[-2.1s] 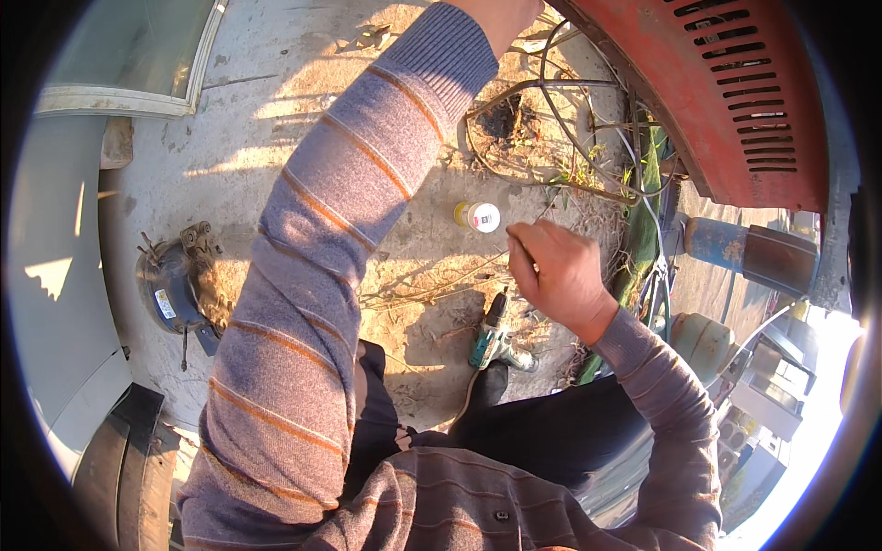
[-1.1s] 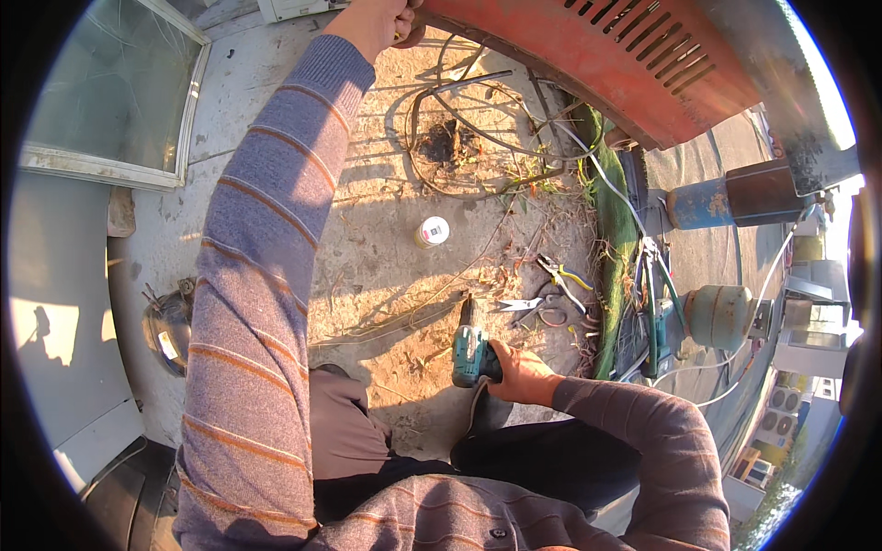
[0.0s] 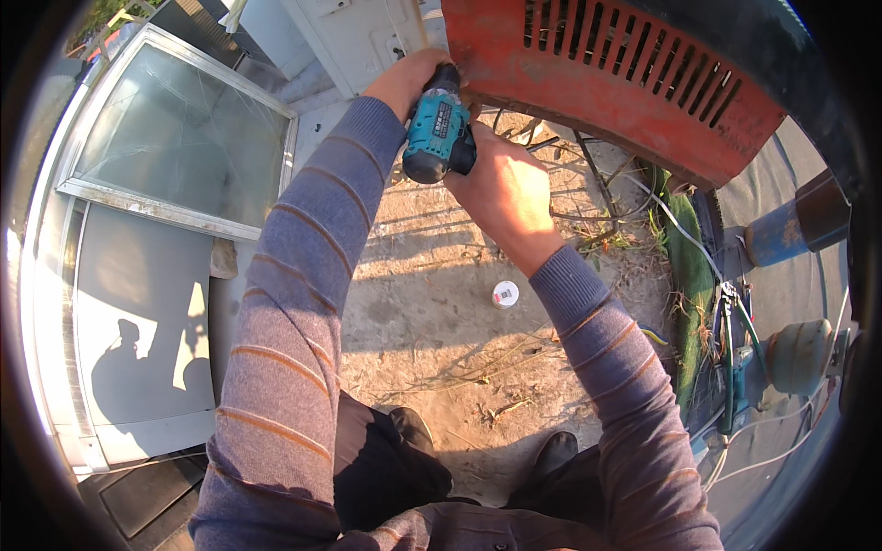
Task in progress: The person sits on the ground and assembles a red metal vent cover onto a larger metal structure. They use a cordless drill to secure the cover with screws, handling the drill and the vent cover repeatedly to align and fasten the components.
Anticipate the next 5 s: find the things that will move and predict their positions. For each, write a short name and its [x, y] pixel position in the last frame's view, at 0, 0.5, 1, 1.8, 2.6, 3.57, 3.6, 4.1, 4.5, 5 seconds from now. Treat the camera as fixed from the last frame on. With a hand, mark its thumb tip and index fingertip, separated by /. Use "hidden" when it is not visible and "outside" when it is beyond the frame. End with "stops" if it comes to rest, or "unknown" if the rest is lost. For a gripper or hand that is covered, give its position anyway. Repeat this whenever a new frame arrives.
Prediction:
teal cordless drill: [437, 128] [441, 125] [432, 126] [434, 124] [430, 127] [492, 292] [493, 302] [527, 340] [548, 363] [567, 384]
small yellow and metal tool: hidden hidden hidden hidden [375, 263] hidden hidden hidden [358, 439] [370, 374]
left hand: [451, 58]/[458, 69] [452, 61]/[457, 70] [445, 58]/[449, 67] [425, 57]/[429, 67] [394, 261]/[397, 269] [388, 389]/[392, 387] [387, 394]/[390, 394] [389, 459]/[382, 458] [367, 444]/[360, 443] [360, 395]/[352, 391]
right hand: [455, 175]/[476, 147] [458, 172]/[479, 146] [445, 172]/[468, 150] [451, 163]/[462, 148] [444, 162]/[461, 142] [496, 322]/[504, 317] [509, 332]/[516, 331] [579, 408]/[577, 393] [601, 404]/[600, 387] [585, 402]/[595, 382]

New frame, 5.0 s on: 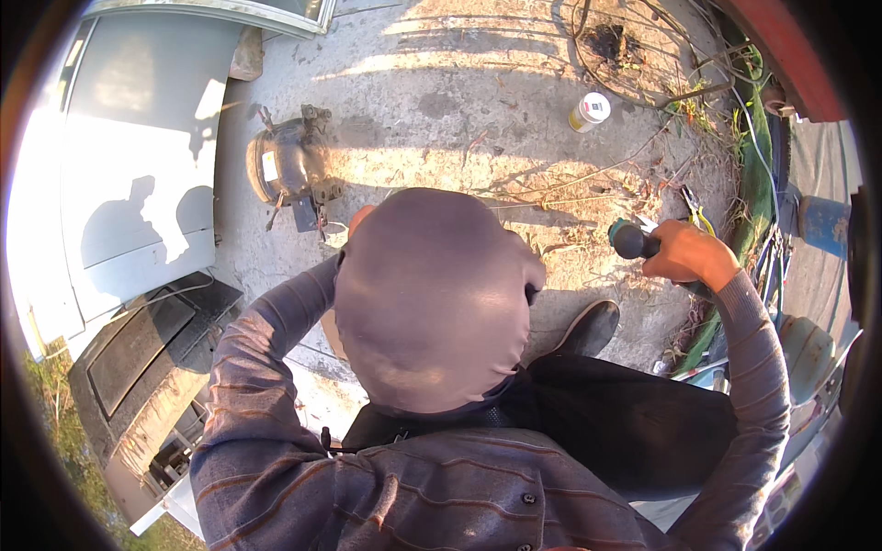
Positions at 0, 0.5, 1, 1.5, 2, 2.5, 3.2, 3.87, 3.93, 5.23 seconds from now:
teal cordless drill: [634, 240] [718, 207] [750, 223] [728, 217] [727, 208] [720, 212] hidden hidden hidden [667, 303]
small yellow and metal tool: [403, 182] [440, 97] [454, 183] [320, 242] [429, 400] [621, 417] hidden hidden hidden [748, 135]
left hand: [384, 211]/[375, 206] [448, 105]/[440, 95] [472, 196]/[465, 191] [349, 246]/[343, 239] [475, 393]/[452, 350] [641, 416]/[644, 365] [844, 298]/[838, 279] [774, 250]/[765, 238] [770, 254]/[756, 240] [753, 189]/[733, 137]
right hand: [650, 266]/[659, 250] [709, 231]/[711, 244] [739, 241]/[737, 254] [727, 241]/[729, 253] [733, 234]/[736, 241] [727, 233]/[732, 233] [726, 208]/[731, 206] [721, 219]/[722, 223] [719, 222]/[720, 226] [660, 329]/[671, 318]

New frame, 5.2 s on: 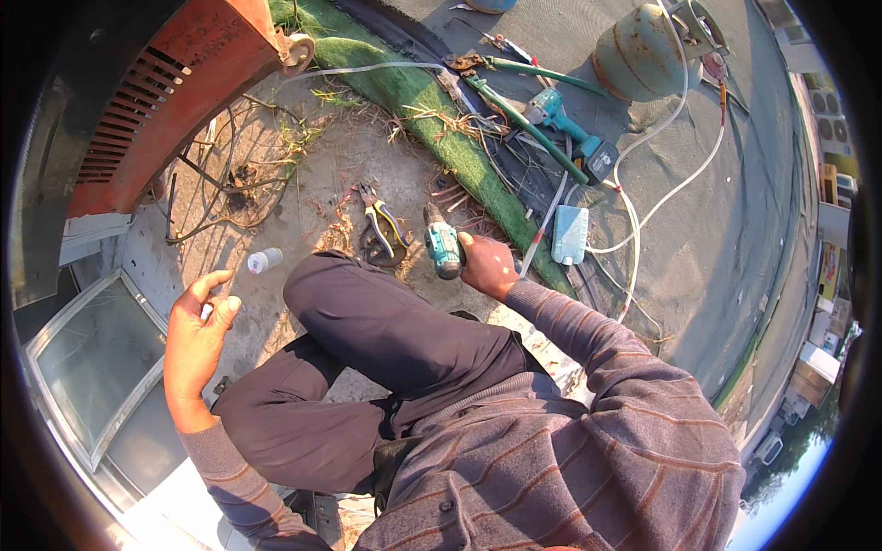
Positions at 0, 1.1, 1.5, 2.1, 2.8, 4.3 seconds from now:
teal cordless drill: [442, 245] [330, 272] [211, 303] [192, 330] [222, 359] [167, 433]
green long-handled cable cutter: [513, 94] [513, 94] [513, 94] [493, 115] [295, 251] [237, 407]
small yellow and metal tool: [209, 306] [212, 356] [214, 376] [218, 400] hidden [214, 467]
left hand: [240, 301]/[228, 276] [318, 256]/[332, 274] [181, 285]/[202, 285] [148, 324]/[180, 322] [161, 376]/[204, 312] [145, 451]/[150, 432]
right hand: [461, 263]/[462, 244] [373, 296]/[360, 238] [503, 159]/[518, 128] [506, 206]/[516, 214] [453, 330]/[466, 315] [385, 242]/[403, 208]

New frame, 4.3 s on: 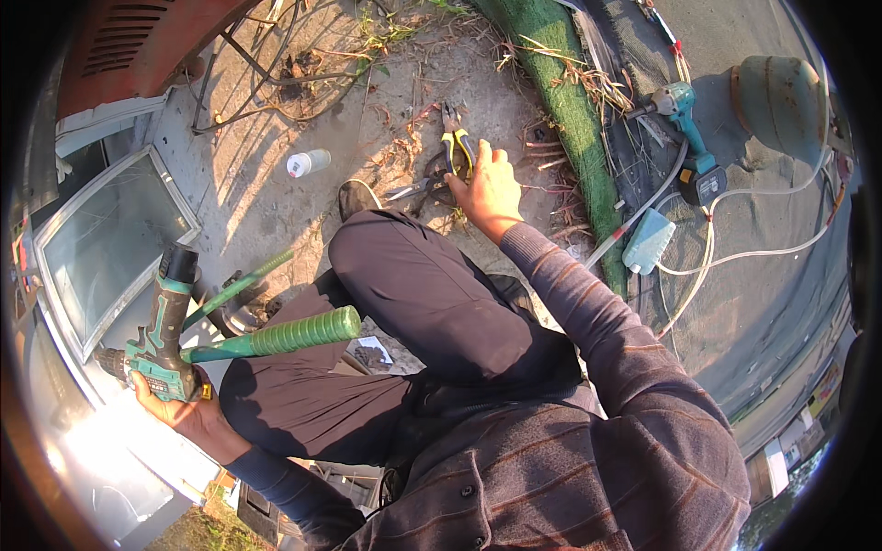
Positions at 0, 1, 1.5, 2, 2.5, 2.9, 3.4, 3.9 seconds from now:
teal cordless drill: [160, 351] [188, 379] [186, 368] [187, 364] [193, 365] [196, 367] [201, 372] [203, 377]
green long-handled cable cutter: [241, 328] [252, 358] [245, 343] [241, 346] [249, 347] [248, 348] [244, 355] [254, 358]
yellow-handled pliers: [455, 142] [435, 224] [493, 268] [476, 230] hidden hidden hidden [440, 187]
small yellow and metal tool: [204, 391] [229, 411] [223, 405] hidden hidden hidden hidden hidden
left hand: [133, 372]/[142, 349] [162, 389]/[175, 365] [163, 380]/[187, 359] [163, 378]/[176, 360] [170, 381]/[177, 362] [170, 377]/[176, 360] [174, 383]/[181, 366] [177, 388]/[183, 367]
right hand: [455, 177]/[486, 145] [456, 232]/[454, 215] [497, 280]/[512, 266] [495, 241]/[491, 223] [450, 199]/[438, 171] [448, 193]/[434, 167] [457, 193]/[444, 171] [454, 196]/[448, 175]

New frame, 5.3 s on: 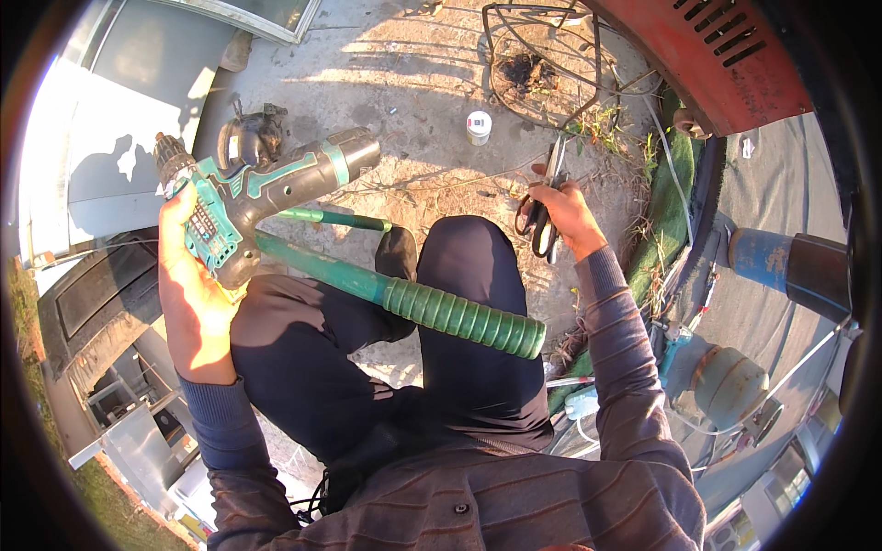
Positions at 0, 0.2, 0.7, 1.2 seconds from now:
teal cordless drill: [232, 207] [235, 221] [260, 179] [320, 216]
green long-handled cable cutter: [331, 262] [334, 282] [304, 232] [348, 279]
yellow-handled pliers: [551, 200] [510, 150] [484, 125] [600, 259]
large metal scissors: [544, 193] [505, 143] [479, 121] [595, 255]
small white-capped bottle: [478, 127] [478, 127] [476, 138] [584, 276]
left hand: [183, 191]/[212, 175] [185, 203]/[212, 182] [255, 163]/[280, 162] [343, 224]/[343, 221]
right hand: [533, 187]/[533, 171] [495, 144]/[501, 107] [486, 138]/[486, 125] [597, 286]/[598, 261]

